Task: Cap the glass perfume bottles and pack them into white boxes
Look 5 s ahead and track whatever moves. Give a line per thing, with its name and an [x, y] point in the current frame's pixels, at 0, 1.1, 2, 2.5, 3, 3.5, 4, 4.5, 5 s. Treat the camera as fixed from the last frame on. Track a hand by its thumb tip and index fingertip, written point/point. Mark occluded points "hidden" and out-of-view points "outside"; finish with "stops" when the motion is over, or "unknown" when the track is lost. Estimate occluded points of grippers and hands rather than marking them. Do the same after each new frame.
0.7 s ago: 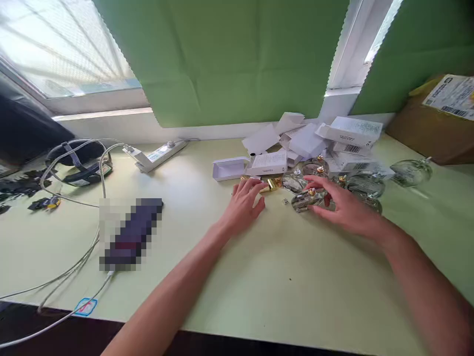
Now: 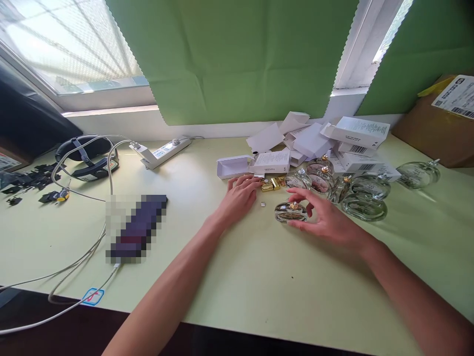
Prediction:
white box with white flower picture: [271, 162] [271, 162] [271, 162] [263, 156] [309, 106] [328, 126] [323, 138] [322, 135] [340, 112]
left hand: [255, 191]/[264, 185] [258, 193]/[264, 190] [258, 177]/[261, 165] [274, 164]/[282, 160] [266, 92]/[271, 58] [285, 149]/[285, 127] [289, 164]/[297, 132] [287, 160]/[297, 128] [269, 136]/[268, 107]
right hand: [291, 222]/[286, 192] [289, 221]/[282, 205] [333, 178]/[326, 180] [331, 179]/[324, 184] [320, 140]/[320, 117] [340, 120]/[334, 114] [333, 127]/[324, 126] [331, 125]/[321, 126] [344, 107]/[337, 108]

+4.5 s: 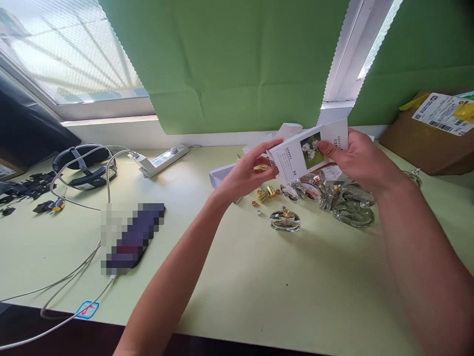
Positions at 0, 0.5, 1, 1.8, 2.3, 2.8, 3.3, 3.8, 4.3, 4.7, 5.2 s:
white box with white flower picture: [309, 151] [323, 131] [250, 134] [218, 153] stops
white box with white flower picture: [348, 145] [348, 145] [348, 145] [292, 154] [289, 148] [323, 178] [319, 178] [318, 175] [261, 152] [235, 141] [235, 141]
white box with yellow flower picture: [344, 160] [344, 160] [344, 160] [344, 160] [344, 160] [344, 160] [344, 160] [344, 160] [344, 160] [346, 148] [348, 150]
left hand: [279, 172]/[288, 142] [262, 150]/[262, 124] [230, 149]/[230, 140] [290, 190]/[292, 134] [280, 158]/[284, 129] [286, 178]/[301, 150] [283, 183]/[293, 156] [274, 164]/[286, 139] unknown
right hand: [318, 141]/[310, 139] [328, 125]/[324, 124] [356, 135]/[382, 107] [298, 183]/[300, 115] [303, 159]/[296, 130] [326, 167]/[303, 144] [317, 173]/[295, 151] [319, 167]/[296, 147] [347, 138]/[359, 131] [336, 148]/[338, 148] [345, 151]/[354, 149]

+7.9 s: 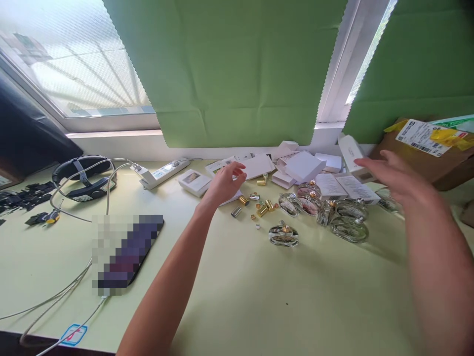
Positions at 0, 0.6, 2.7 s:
white box with red flower picture: [353, 156] [302, 158] [211, 163]
left hand: [244, 175]/[246, 171] [292, 185]/[285, 174] [292, 187]/[292, 180]
right hand: [350, 163]/[360, 157] [305, 161]/[306, 157] unknown

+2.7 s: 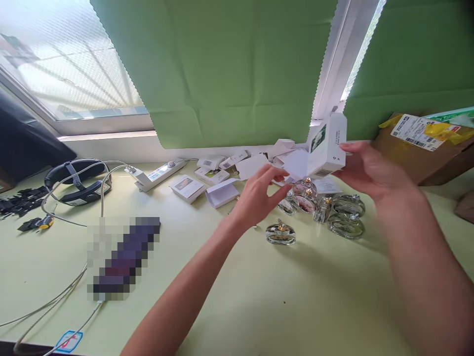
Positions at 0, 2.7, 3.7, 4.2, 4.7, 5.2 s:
white box with red flower picture: hidden hidden [324, 187] [329, 184] [330, 177] [331, 177]
left hand: [287, 185]/[287, 178] [284, 186]/[283, 184] [308, 202]/[310, 183] [309, 207]/[309, 188] [304, 206]/[296, 195] [302, 204]/[292, 198]

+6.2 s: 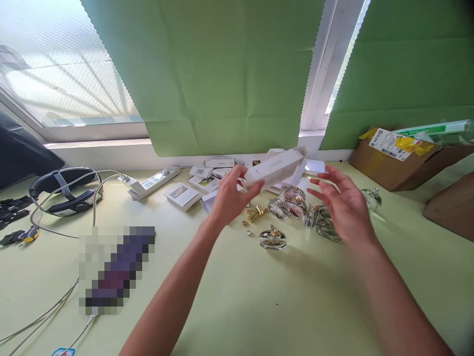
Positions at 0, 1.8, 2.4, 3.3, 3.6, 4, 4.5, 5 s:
white box with red flower picture: [273, 169] [217, 194] [210, 199] stops
white box with yellow flower picture: [255, 162] [253, 166] [262, 152] [307, 200] [305, 204] [303, 207] [307, 206] [312, 205]
left hand: [259, 184]/[249, 181] [218, 194]/[217, 189] [252, 188]/[252, 181] [296, 214]/[293, 195] [297, 219]/[297, 199] [291, 216]/[296, 206] [285, 218]/[303, 205] [278, 211]/[302, 195]
right hand: [323, 184]/[327, 169] [253, 167]/[253, 163] [271, 138]/[267, 147] [331, 200]/[321, 190] [330, 200]/[314, 191] [323, 199]/[311, 192] [314, 200]/[309, 193] [318, 199]/[314, 195]

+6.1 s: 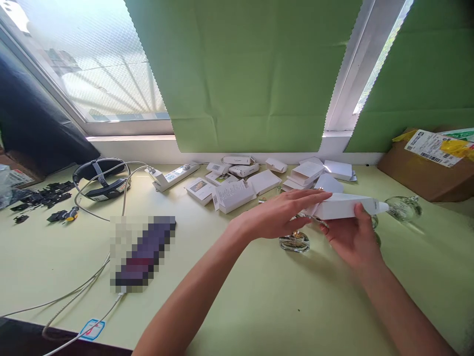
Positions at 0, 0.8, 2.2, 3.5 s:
white box with yellow flower picture: [341, 206] [261, 174] stops
left hand: [309, 217]/[337, 197] [268, 180]/[260, 159] [276, 218]/[280, 204] [236, 188]/[239, 172]
right hand: [355, 201]/[346, 196] [323, 222]/[333, 232] [331, 219]/[338, 229] [325, 178]/[329, 175]

